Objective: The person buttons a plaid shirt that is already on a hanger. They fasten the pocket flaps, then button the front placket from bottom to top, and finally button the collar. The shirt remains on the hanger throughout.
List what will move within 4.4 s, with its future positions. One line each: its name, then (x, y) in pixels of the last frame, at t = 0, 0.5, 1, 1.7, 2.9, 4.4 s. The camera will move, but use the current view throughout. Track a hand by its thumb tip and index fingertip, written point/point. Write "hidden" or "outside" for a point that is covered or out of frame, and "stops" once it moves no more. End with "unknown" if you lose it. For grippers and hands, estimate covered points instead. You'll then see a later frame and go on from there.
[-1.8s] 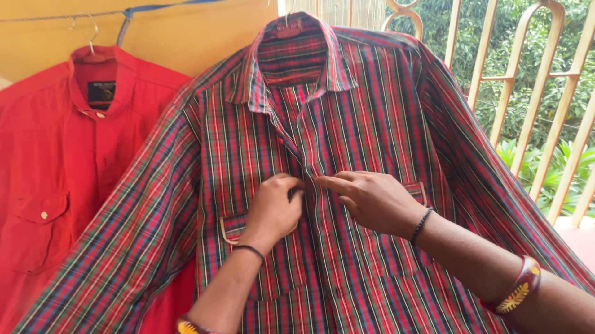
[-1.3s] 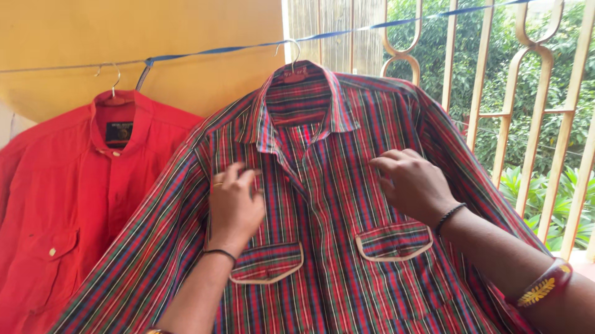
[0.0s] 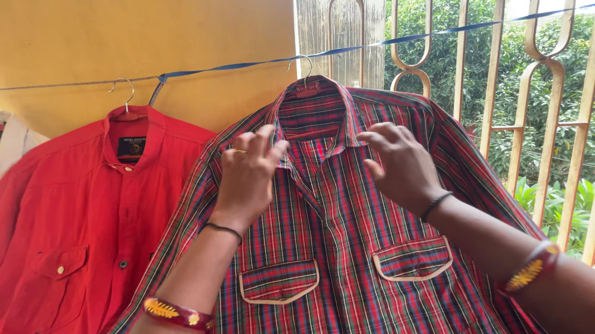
red plaid shirt: (335, 232) (340, 230) (345, 228) stops
left hand: (261, 170)/(284, 143) (291, 154)/(301, 147) (316, 135)/(318, 131) (322, 118)/(339, 103) (326, 171)/(321, 147) (318, 132)/(329, 131)
right hand: (367, 162)/(360, 135) (353, 144)/(346, 139) (362, 132)/(351, 131) (346, 133)/(341, 128) (340, 138)/(339, 131) (353, 139)/(345, 134)

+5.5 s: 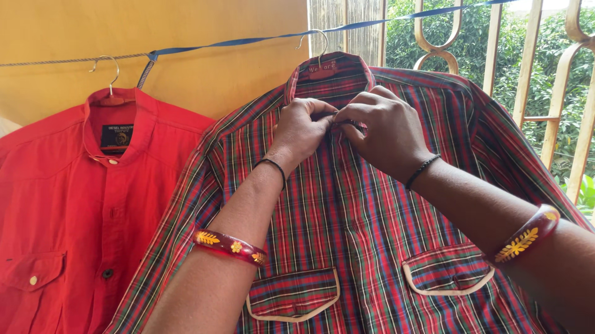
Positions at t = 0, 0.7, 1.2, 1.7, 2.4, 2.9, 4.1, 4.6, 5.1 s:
left hand: (331, 118)/(335, 112) (335, 114)/(335, 114) (339, 131)/(337, 118) (338, 130)/(337, 118) (343, 136)/(342, 125) (341, 137)/(339, 123) (343, 122)/(339, 127) (346, 138)/(340, 133) (345, 137)/(338, 128)
right hand: (343, 128)/(340, 121) (341, 121)/(342, 114) (342, 125)/(342, 113) (344, 123)/(347, 115) (350, 122)/(349, 120) (352, 123)/(345, 116) (347, 130)/(347, 116) (351, 132)/(345, 123) (354, 137)/(348, 125)

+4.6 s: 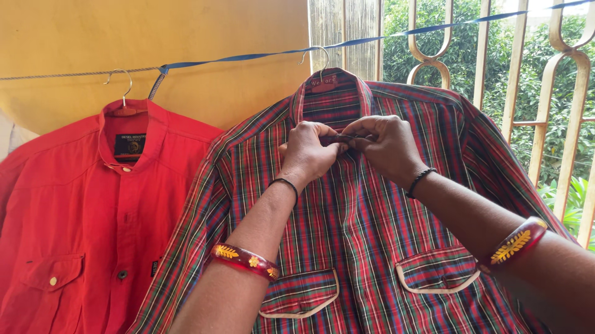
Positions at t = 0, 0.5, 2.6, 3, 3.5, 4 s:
right hand: (350, 142)/(345, 133) (353, 146)/(347, 135) (369, 175)/(367, 160) (331, 197)/(346, 170) (356, 180)/(353, 168) (353, 180)/(354, 175)

